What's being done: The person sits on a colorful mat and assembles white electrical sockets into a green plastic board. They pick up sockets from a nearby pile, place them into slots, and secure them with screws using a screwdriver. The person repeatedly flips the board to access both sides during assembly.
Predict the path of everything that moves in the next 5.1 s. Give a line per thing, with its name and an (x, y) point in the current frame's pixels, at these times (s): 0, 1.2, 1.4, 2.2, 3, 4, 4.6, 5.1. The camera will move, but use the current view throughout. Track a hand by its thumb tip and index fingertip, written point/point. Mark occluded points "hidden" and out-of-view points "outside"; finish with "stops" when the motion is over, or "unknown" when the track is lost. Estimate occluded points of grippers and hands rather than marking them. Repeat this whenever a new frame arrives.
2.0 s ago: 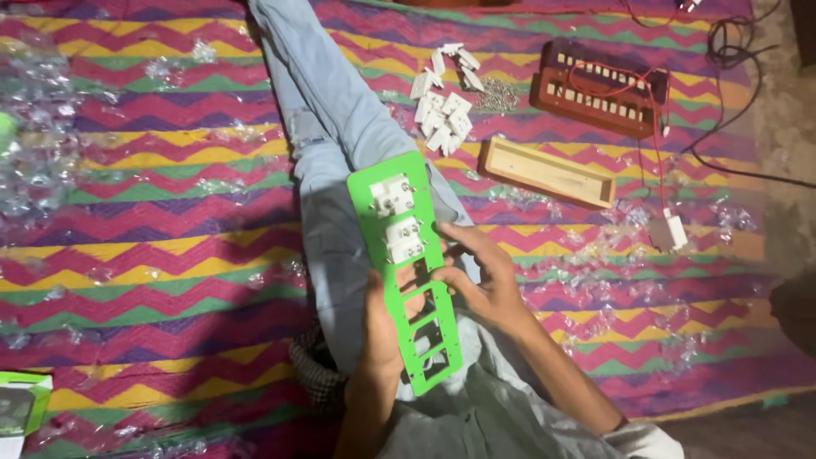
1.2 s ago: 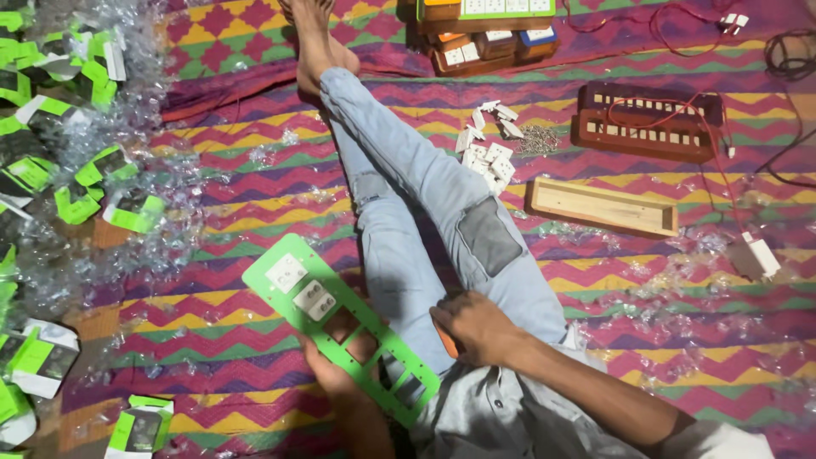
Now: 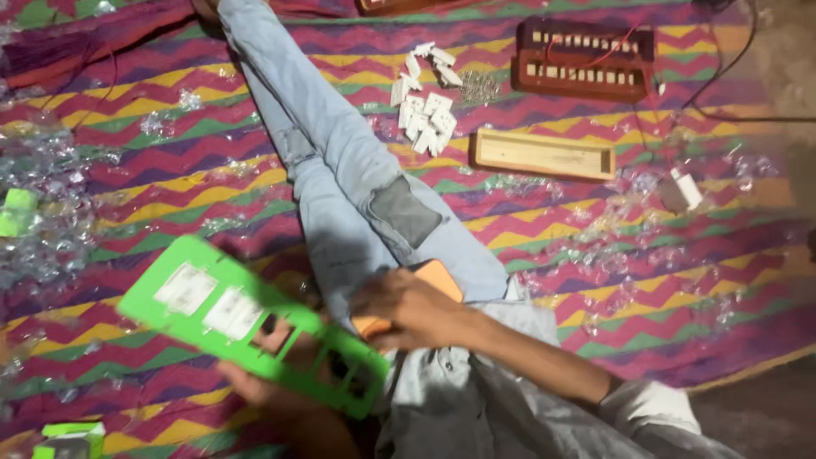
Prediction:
green plastic switch board: (252, 325) (427, 264) (422, 258) (422, 264) (433, 251) (432, 262) (428, 260) (426, 250)
orange phone: (414, 293) (412, 322) stops
white electrical socket: hidden hidden hidden (461, 128) (441, 240) (430, 267) (430, 259) (427, 248)
left hand: (224, 362)/(271, 298) (399, 265)/(399, 257) (392, 262)/(398, 254) (398, 266)/(400, 258) (385, 273)/(388, 248) (402, 291)/(387, 254) (432, 283)/(405, 250) (435, 272)/(402, 238)
right hand: (383, 350)/(359, 317) (488, 158)/(488, 147) (475, 166)/(473, 161) (445, 136)/(459, 106) (440, 261)/(446, 215) (434, 271)/(444, 248) (441, 259)/(444, 255) (440, 248)/(445, 244)

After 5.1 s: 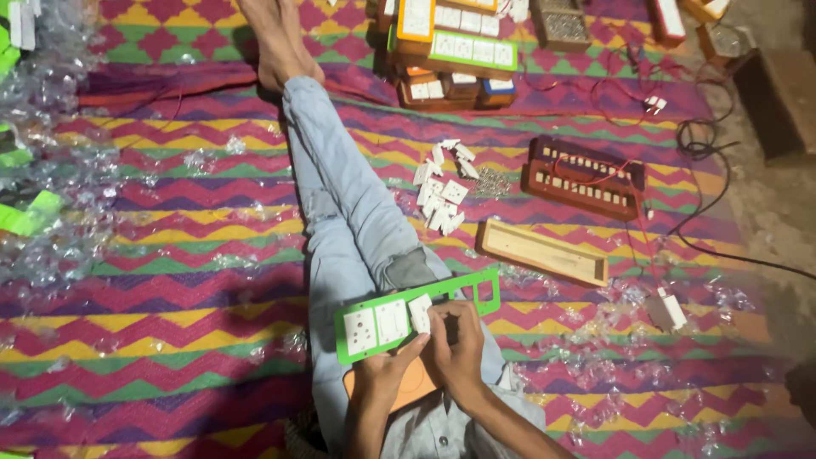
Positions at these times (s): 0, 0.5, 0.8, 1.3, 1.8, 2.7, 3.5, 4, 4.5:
green plastic switch board: (418, 315) (419, 307) (417, 303) (415, 303) (414, 311) (398, 344) (401, 352) (403, 345) (407, 344)
white electrical socket: (421, 314) (423, 307) (422, 305) (418, 302) (419, 310) (400, 344) (406, 355) (416, 346) (418, 346)
small metal screw: hidden hidden hidden hidden hidden hidden hidden (457, 338) (428, 341)
left hand: (424, 339)/(397, 300) (418, 331)/(402, 302) (418, 326)/(408, 306) (416, 322)/(408, 305) (421, 327)/(389, 286) (409, 340)/(411, 320) (414, 352)/(413, 330) (412, 346)/(420, 317) (413, 346)/(417, 316)
right hand: (433, 315)/(438, 313) (429, 320)/(433, 300) (430, 326)/(428, 290) (425, 322)/(424, 287) (431, 344)/(420, 286) (498, 201)/(500, 199) (510, 179)/(512, 178) (465, 326)/(464, 322) (436, 341)/(437, 335)

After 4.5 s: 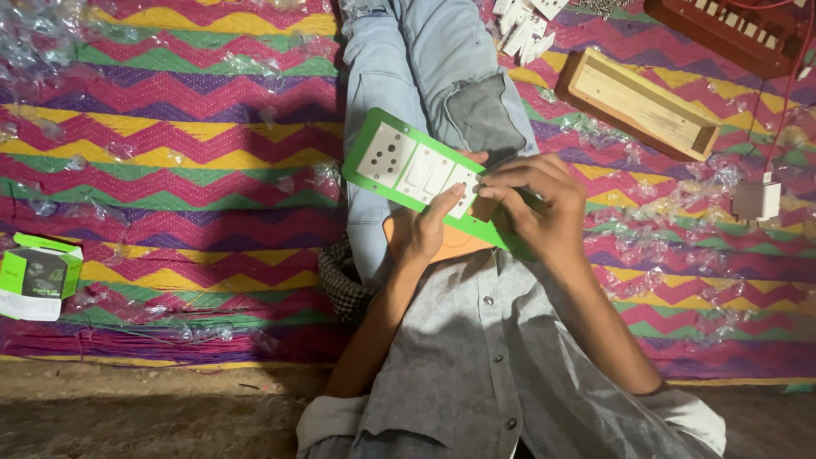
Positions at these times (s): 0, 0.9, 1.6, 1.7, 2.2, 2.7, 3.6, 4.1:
green plastic switch board: (449, 186) (451, 177) (452, 164) (451, 158) (445, 157) stops
white electrical socket: (462, 190) (453, 183) (451, 162) (449, 159) stops
left hand: (456, 189)/(465, 156) (448, 182)/(450, 159) (441, 149)/(459, 132) (438, 147)/(456, 131) (431, 140)/(434, 119) (429, 141)/(433, 119) (429, 142)/(436, 122) (426, 141)/(430, 118)
right hand: (488, 187)/(491, 181) (471, 186)/(471, 168) (453, 201)/(464, 139) (453, 198)/(465, 140) stops

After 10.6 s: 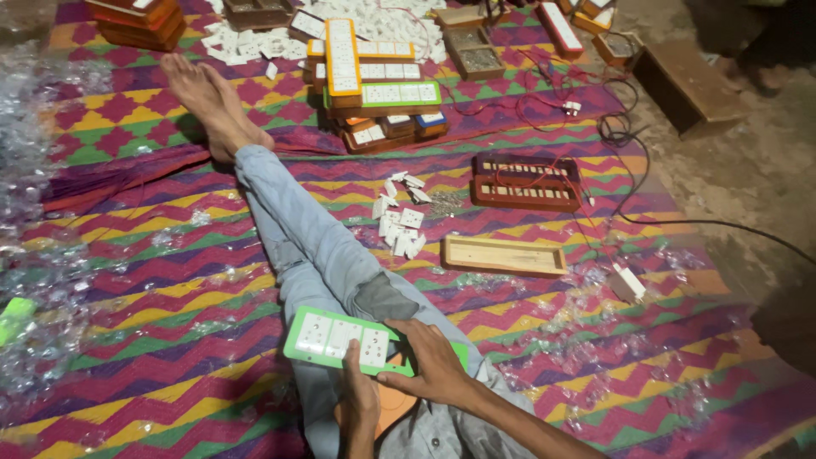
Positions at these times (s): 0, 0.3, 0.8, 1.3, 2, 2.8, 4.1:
green plastic switch board: (375, 347) (374, 350) (373, 348) (373, 350) (374, 348) (402, 350) (419, 377)
white electrical socket: (374, 348) (373, 348) (371, 348) (371, 350) (371, 350) (388, 349) (395, 396)
left hand: (348, 347)/(357, 336) (346, 348)/(356, 336) (348, 347)/(355, 334) (350, 345)/(364, 331) (352, 348)/(362, 332) (380, 378)/(382, 339) (384, 427)/(373, 381)
right hand: (381, 379)/(387, 321) (383, 374)/(386, 325) (381, 373)/(376, 333) (380, 388)/(371, 336) (383, 383)/(382, 335) (411, 381)/(414, 325) (437, 408)/(399, 361)

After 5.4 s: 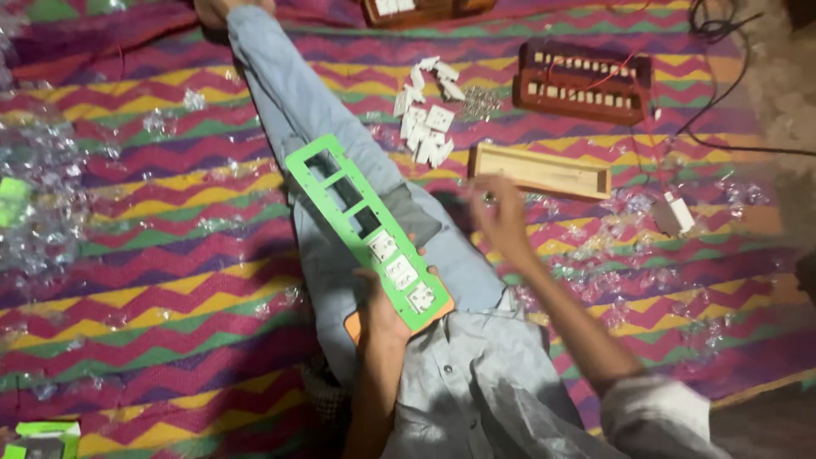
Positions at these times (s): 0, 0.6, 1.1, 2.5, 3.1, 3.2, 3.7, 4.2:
green plastic switch board: (367, 232) (368, 235) (380, 233) (385, 223) (386, 225) stops
white electrical socket: (383, 245) (387, 258) (392, 247) (397, 236) (400, 240) stops
left hand: (360, 261)/(397, 238) (338, 292)/(403, 249) (350, 272)/(413, 239) (369, 244)/(421, 231) (370, 246)/(424, 234) (369, 249)/(424, 236) stops
right hand: (469, 196)/(475, 187) (471, 127)/(475, 117) (475, 121)/(481, 121) (417, 253)/(415, 240) (424, 260)/(423, 249) (425, 262)/(425, 252) (420, 252)/(419, 241) (420, 251)/(418, 240)

